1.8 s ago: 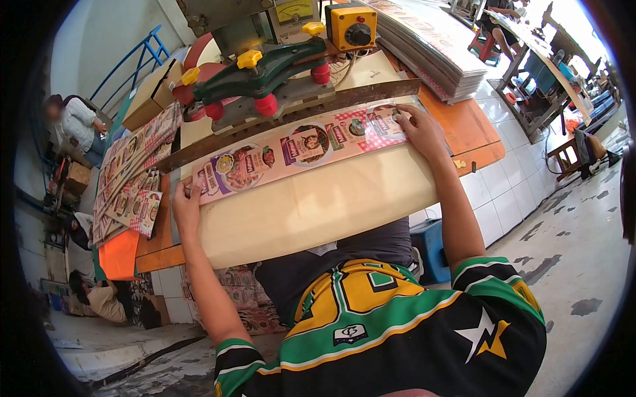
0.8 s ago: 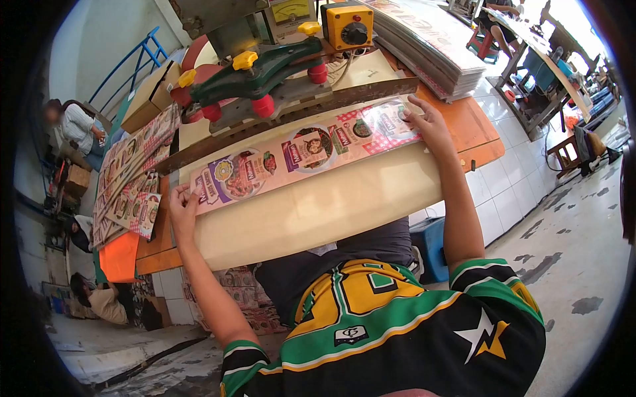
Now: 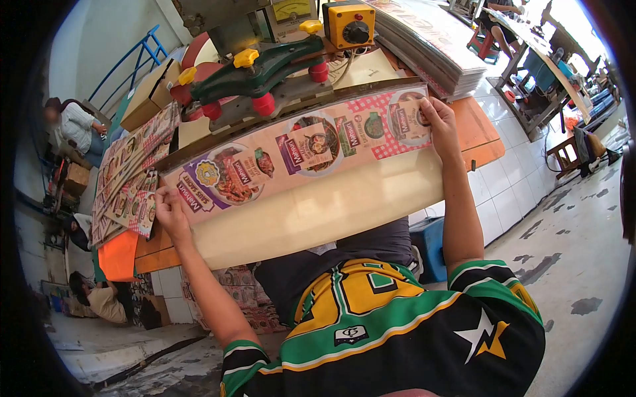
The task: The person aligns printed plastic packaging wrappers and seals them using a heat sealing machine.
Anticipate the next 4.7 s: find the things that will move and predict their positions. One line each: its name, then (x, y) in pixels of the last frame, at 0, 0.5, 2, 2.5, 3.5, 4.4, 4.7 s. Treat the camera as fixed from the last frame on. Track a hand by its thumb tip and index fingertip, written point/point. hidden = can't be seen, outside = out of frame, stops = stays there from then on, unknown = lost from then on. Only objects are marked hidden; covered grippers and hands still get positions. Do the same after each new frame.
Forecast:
long pink printed plastic wrapper: (294, 152) (294, 153) (292, 154) (293, 153) (297, 160) (300, 165) (300, 166)

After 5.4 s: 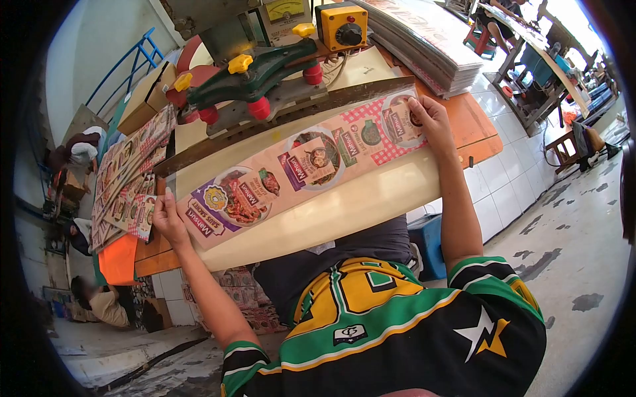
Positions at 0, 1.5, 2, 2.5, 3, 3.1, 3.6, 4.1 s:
left hand: (165, 193)/(173, 206) (166, 193)/(174, 205) (175, 188)/(179, 202) (174, 189)/(172, 190) (171, 189)/(170, 187) (172, 190)/(170, 188) (179, 190)/(178, 190) (247, 176)/(242, 165)

